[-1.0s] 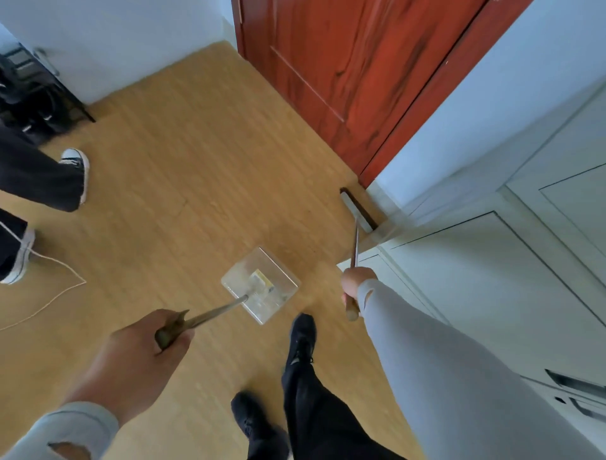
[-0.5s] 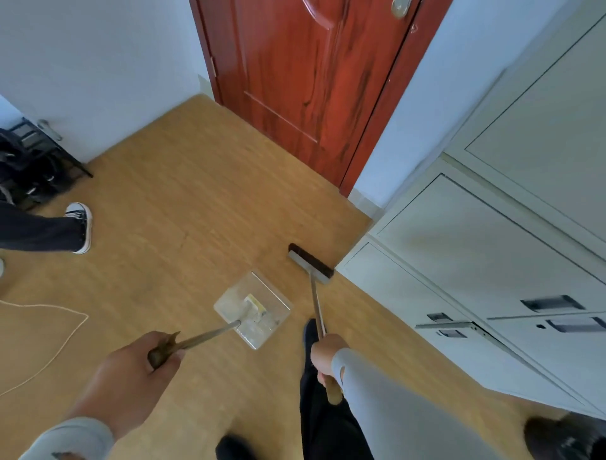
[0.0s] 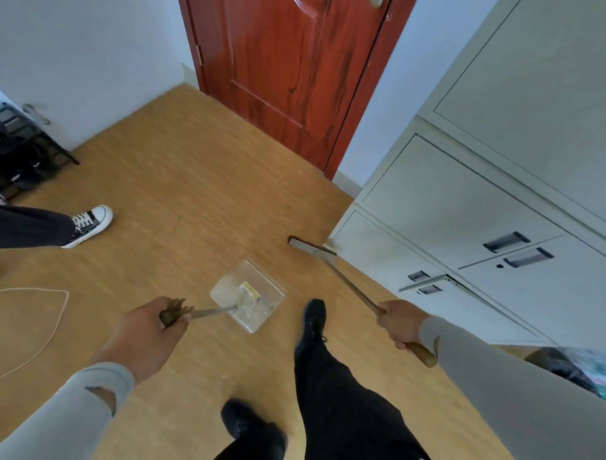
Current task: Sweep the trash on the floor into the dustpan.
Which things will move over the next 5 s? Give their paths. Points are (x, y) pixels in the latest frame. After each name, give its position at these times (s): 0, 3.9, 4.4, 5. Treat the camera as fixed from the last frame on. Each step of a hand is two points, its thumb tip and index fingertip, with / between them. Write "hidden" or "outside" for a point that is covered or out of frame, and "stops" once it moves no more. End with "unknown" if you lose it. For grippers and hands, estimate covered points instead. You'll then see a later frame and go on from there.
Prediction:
long-handled broom: (343, 277) outside outside outside
clear long-handled dustpan: (246, 298) outside outside (412, 459)
left hand: (188, 313)/(183, 312) outside outside (395, 454)/(389, 453)
right hand: (389, 326)/(381, 322) outside unknown

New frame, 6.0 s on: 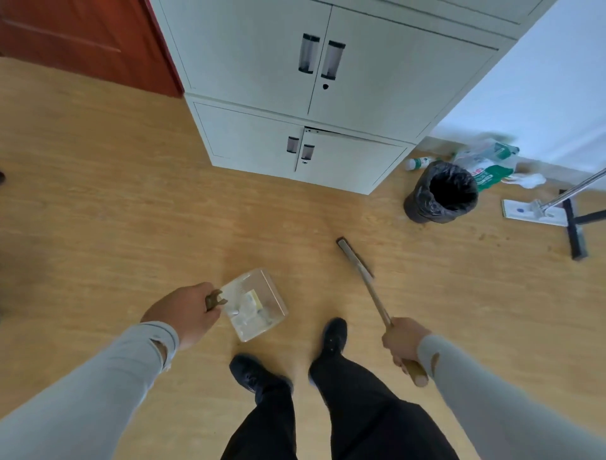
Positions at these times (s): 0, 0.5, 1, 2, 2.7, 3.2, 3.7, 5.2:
long-handled broom: (371, 289) (318, 309) (408, 230) (459, 226) (474, 239) (466, 223) (419, 234) (138, 129)
clear long-handled dustpan: (252, 304) (249, 308) (308, 253) (417, 210) (415, 211) (406, 210) (373, 220) (84, 233)
left hand: (218, 302)/(212, 307) (218, 314)/(210, 322) (273, 264)/(269, 269) (394, 211)/(391, 215) (394, 208)/(388, 210) (391, 207)/(384, 209) (360, 221)/(354, 224) (35, 280)/(33, 290)
right hand: (393, 343)/(389, 344) (377, 360)/(365, 348) (419, 269)/(416, 277) (487, 272)/(476, 268) (485, 284)/(476, 287) (523, 264)/(508, 262) (471, 279)/(467, 280) (214, 149)/(211, 150)

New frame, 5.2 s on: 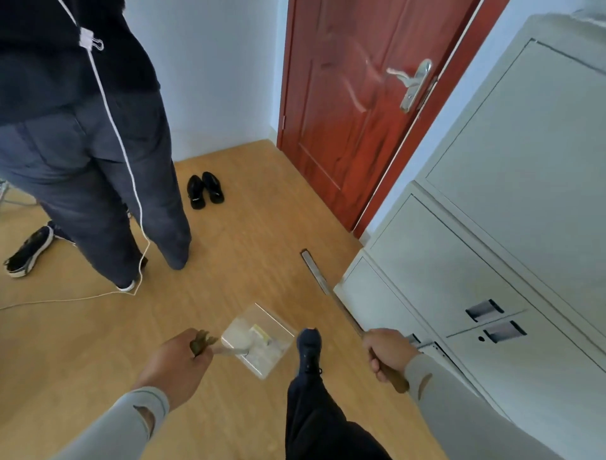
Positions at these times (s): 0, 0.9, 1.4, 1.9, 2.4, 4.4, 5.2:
long-handled broom: (336, 299) (329, 232) (303, 185) (306, 262) (283, 282) outside outside
clear long-handled dustpan: (256, 341) (276, 225) (267, 218) (257, 266) (164, 380) outside outside
left hand: (210, 348)/(205, 355) (245, 239)/(243, 238) (238, 235)/(237, 236) (213, 284)/(210, 285) (91, 433)/(84, 445) outside outside
right hand: (373, 354)/(371, 354) (362, 257)/(355, 264) (318, 203)/(318, 209) (355, 294)/(346, 286) (327, 302)/(320, 304) outside outside

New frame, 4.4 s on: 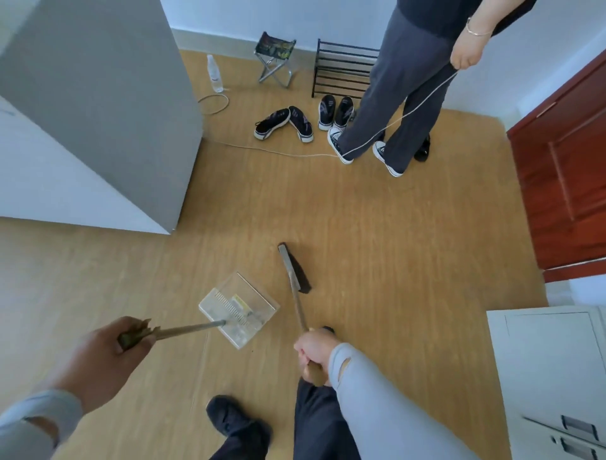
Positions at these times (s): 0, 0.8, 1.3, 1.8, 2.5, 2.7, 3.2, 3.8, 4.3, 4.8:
long-handled broom: (297, 302) (265, 254) (243, 206) (218, 228) (186, 253) (220, 254) (273, 207) (170, 345) (130, 295) (189, 326)
clear long-handled dustpan: (237, 312) (176, 287) (138, 288) (134, 281) (122, 320) (112, 322) (124, 302) (32, 386) outside (20, 391)
left hand: (154, 339)/(151, 340) (71, 346)/(68, 338) (46, 359)/(39, 352) (52, 356)/(43, 338) (18, 398)/(7, 391) (21, 402)/(10, 395) outside outside outside outside
right hand: (296, 357)/(294, 351) (260, 311)/(266, 305) (263, 240)/(271, 225) (259, 264)/(258, 251) (254, 257)/(236, 249) (299, 245)/(281, 240) (319, 229)/(319, 219) (199, 415)/(203, 397) (167, 326)/(177, 307) (261, 356)/(259, 337)

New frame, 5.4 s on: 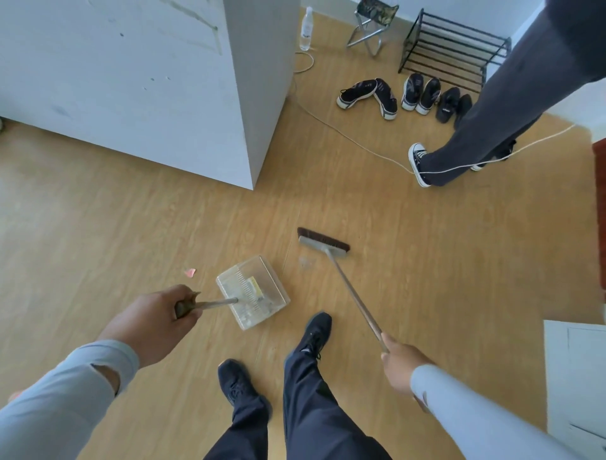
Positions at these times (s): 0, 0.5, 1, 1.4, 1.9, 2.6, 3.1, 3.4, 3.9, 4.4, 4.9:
long-handled broom: (347, 283) (338, 292) (334, 304) (373, 320) (290, 352) (281, 353) (358, 373) (300, 429) outside outside outside
clear long-handled dustpan: (251, 294) (226, 314) (215, 325) (229, 324) (232, 322) (228, 330) (203, 364) (206, 396) (189, 423) outside outside
left hand: (198, 307)/(193, 309) (166, 318)/(162, 317) (159, 332)/(153, 334) (193, 322)/(186, 326) (215, 315)/(207, 318) (212, 314)/(206, 314) (162, 350)/(152, 353) (171, 380)/(163, 381) (146, 411)/(138, 405) outside outside
right hand: (391, 355)/(385, 343) (408, 360)/(398, 335) (429, 348)/(408, 331) (437, 401)/(430, 375) (329, 433)/(322, 400) (331, 438)/(331, 402) (384, 458)/(387, 416) outside outside outside outside

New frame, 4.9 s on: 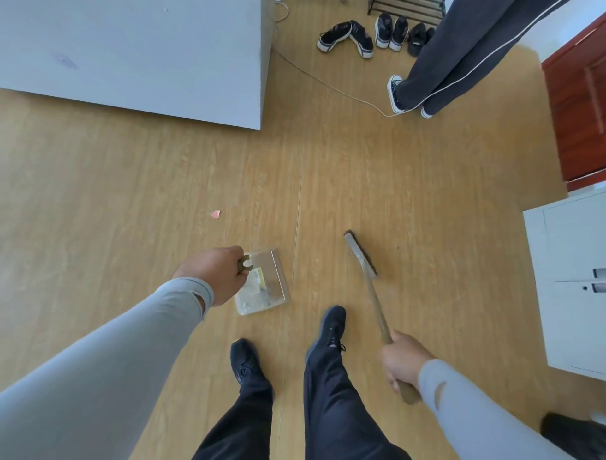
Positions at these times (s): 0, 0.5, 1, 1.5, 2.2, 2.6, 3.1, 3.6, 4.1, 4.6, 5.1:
long-handled broom: (373, 296) (342, 321) (458, 337) (449, 315) (404, 304) (370, 252) (222, 203) (194, 176) (186, 150) (168, 143) (192, 76)
clear long-handled dustpan: (260, 283) (268, 288) (362, 287) (381, 276) (360, 269) (289, 263) (118, 250) (113, 212) (109, 207) (98, 189) (37, 135)
left hand: (243, 264)/(234, 269) (239, 278)/(228, 284) (343, 277)/(333, 280) (363, 265)/(352, 266) (360, 259)/(350, 262) (257, 269)/(251, 274) (80, 264)/(79, 269) (84, 214)/(80, 222) (79, 210)/(78, 219) (57, 197)/(59, 206) outside
right hand: (391, 359)/(385, 333) (402, 408)/(391, 373) (451, 390)/(446, 395) (509, 399)/(490, 369) (433, 366)/(421, 343) (432, 346)/(421, 314) (276, 234)/(278, 218) (227, 194)/(226, 189) (237, 173)/(235, 162) (240, 132)/(237, 135) (214, 104)/(210, 101)

